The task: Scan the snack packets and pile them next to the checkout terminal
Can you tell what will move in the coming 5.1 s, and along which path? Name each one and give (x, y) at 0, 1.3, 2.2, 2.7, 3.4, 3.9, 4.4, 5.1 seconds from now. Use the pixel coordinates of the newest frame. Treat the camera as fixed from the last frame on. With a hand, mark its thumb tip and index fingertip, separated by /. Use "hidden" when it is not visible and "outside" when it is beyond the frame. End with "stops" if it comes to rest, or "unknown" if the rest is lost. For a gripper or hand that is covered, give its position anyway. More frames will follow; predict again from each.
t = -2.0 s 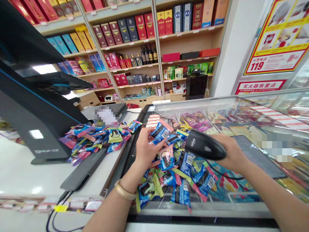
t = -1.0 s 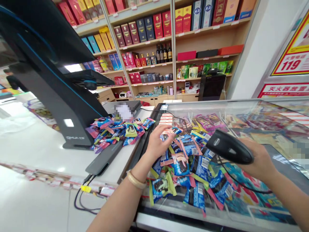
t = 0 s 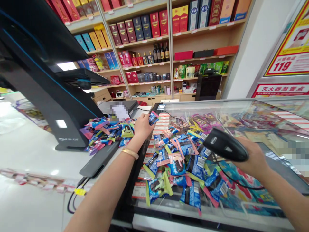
black handheld barcode scanner: (225, 146) (221, 153) (227, 145) (225, 144) (227, 152) (216, 169) (224, 157) (229, 142)
blue snack packet with pink ends: (153, 118) (173, 134) hidden hidden hidden hidden hidden hidden
blue snack packet with pink ends: hidden hidden hidden hidden (161, 133) (169, 139) (174, 141) (164, 136)
left hand: (153, 124)/(151, 118) (174, 141)/(170, 135) (137, 132)/(139, 126) (134, 129)/(138, 130) (153, 126)/(156, 124) (164, 133)/(167, 126) (167, 135)/(170, 129) (162, 133)/(167, 129)
right hand: (224, 150)/(225, 150) (220, 158)/(217, 156) (225, 150)/(224, 144) (223, 151)/(223, 145) (226, 156)/(225, 154) (218, 170)/(213, 162) (225, 160)/(219, 153) (233, 147)/(228, 142)

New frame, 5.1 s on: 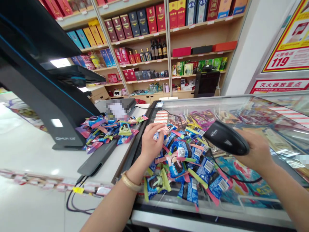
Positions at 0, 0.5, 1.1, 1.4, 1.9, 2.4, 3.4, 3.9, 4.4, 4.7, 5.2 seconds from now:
black handheld barcode scanner: (226, 138) (223, 141) (219, 142) (219, 141) (222, 145) (219, 145) (223, 137) (222, 138) (222, 139) (224, 144) (214, 159)
blue snack packet with pink ends: (141, 119) (145, 116) (149, 113) (151, 112) (167, 120) hidden hidden hidden hidden hidden hidden
blue snack packet with green ends: hidden hidden hidden hidden hidden hidden hidden (131, 121) (132, 124) (148, 126) (163, 131)
left hand: (159, 131)/(164, 126) (148, 120)/(144, 115) (144, 117)/(146, 118) (145, 111)/(149, 113) (161, 124)/(161, 117) unknown
right hand: (229, 143)/(225, 138) (226, 143)/(222, 138) (225, 145)/(219, 139) (224, 145)/(219, 141) (220, 150)/(221, 151) (218, 150)/(218, 154) (223, 143)/(222, 136) (222, 145)/(221, 138) (222, 146)/(220, 139) (223, 148)/(221, 142) (216, 160)/(210, 159)

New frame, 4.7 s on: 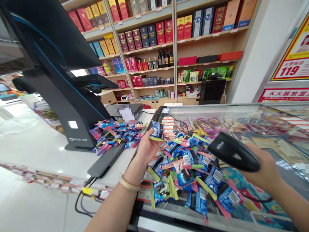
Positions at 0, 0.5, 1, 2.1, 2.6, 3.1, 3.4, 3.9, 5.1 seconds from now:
black handheld barcode scanner: (234, 153) (225, 168) (226, 166) (233, 148) (232, 149) (234, 155) (227, 156) (233, 149) (231, 148)
blue snack packet with green ends: (156, 131) (171, 136) (171, 136) hidden hidden hidden hidden hidden hidden
blue snack packet with pale pink ends: hidden hidden hidden hidden (121, 129) (161, 126) (169, 133) (175, 133) (184, 142)
left hand: (154, 129)/(158, 129) (164, 133)/(170, 129) (164, 133)/(170, 127) (124, 133)/(123, 124) (124, 126)/(124, 128) (152, 127)/(153, 131) (159, 132)/(162, 133) (172, 138)/(170, 140) (113, 131)/(115, 123)
right hand: (233, 157)/(230, 150) (226, 168)/(220, 167) (226, 167)/(221, 166) (234, 153)/(231, 149) (232, 154)/(230, 150) (233, 160)/(230, 157) (228, 161)/(223, 159) (231, 155)/(232, 155) (231, 156)/(232, 153)

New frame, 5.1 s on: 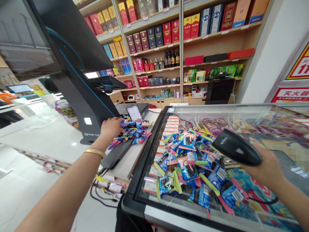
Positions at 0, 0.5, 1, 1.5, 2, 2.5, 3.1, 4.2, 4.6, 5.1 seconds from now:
black handheld barcode scanner: (237, 148) (238, 151) (231, 155) (233, 155) (235, 150) (236, 150) (235, 150) (232, 165) (236, 156) (234, 155)
blue snack packet with pink ends: hidden (152, 121) (173, 130) (175, 131) (166, 140) (157, 153) (157, 153) hidden hidden hidden
blue snack packet with purple ends: hidden hidden hidden hidden hidden hidden (140, 133) (172, 144) (160, 150) (163, 161)
left hand: (122, 128)/(124, 120) (150, 121)/(150, 120) (170, 129)/(170, 124) (172, 130)/(170, 124) (168, 143)/(168, 135) (148, 142)/(147, 138) (138, 134)/(137, 135) (177, 138)/(177, 139) (165, 141)/(162, 142) (152, 140)/(153, 136)
right hand: (236, 155)/(238, 153) (238, 156)/(235, 150) (232, 160)/(226, 157) (233, 160)/(227, 155) (235, 156)/(236, 154) (235, 156)/(237, 153) (236, 155)/(235, 153) (231, 167)/(230, 168) (234, 160)/(228, 153) (234, 158)/(230, 154)

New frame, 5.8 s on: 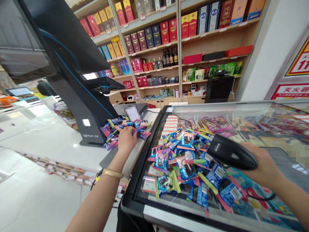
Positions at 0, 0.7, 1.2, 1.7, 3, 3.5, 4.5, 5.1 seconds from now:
black handheld barcode scanner: (232, 153) (238, 169) (237, 168) (235, 159) (233, 156) (236, 161) (239, 147) (240, 149)
blue snack packet with pink ends: (134, 131) (161, 139) (165, 141) (172, 163) (171, 178) stops
blue snack packet with green ends: hidden hidden hidden hidden (132, 131) (173, 132) hidden hidden
left hand: (135, 132)/(136, 132) (166, 135)/(166, 130) (169, 132)/(167, 133) (169, 151)/(171, 154) (135, 135)/(131, 128) (171, 138)/(172, 128) (182, 129)/(178, 129) (149, 126)/(148, 119)
right hand: (232, 157)/(228, 151) (235, 177)/(226, 165) (233, 171)/(226, 164) (232, 162)/(227, 156) (232, 159)/(226, 152) (232, 165)/(228, 158) (238, 154)/(234, 148) (236, 154)/(235, 146)

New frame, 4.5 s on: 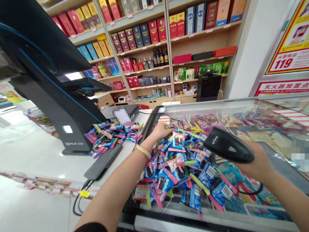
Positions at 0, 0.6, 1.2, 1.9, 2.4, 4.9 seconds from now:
black handheld barcode scanner: (228, 146) (229, 148) (228, 147) (224, 156) (225, 155) (225, 160)
blue snack packet with barcode: hidden hidden (139, 125) (165, 130) (166, 131) hidden
left hand: (175, 130)/(170, 130) (141, 129)/(139, 122) (139, 123)/(140, 125) (158, 132)/(162, 125) (161, 134)/(163, 126) unknown
right hand: (228, 153)/(224, 147) (226, 153)/(225, 145) (226, 153)/(223, 145) (222, 161)/(218, 156) (222, 159)/(219, 157) (222, 165)/(215, 155)

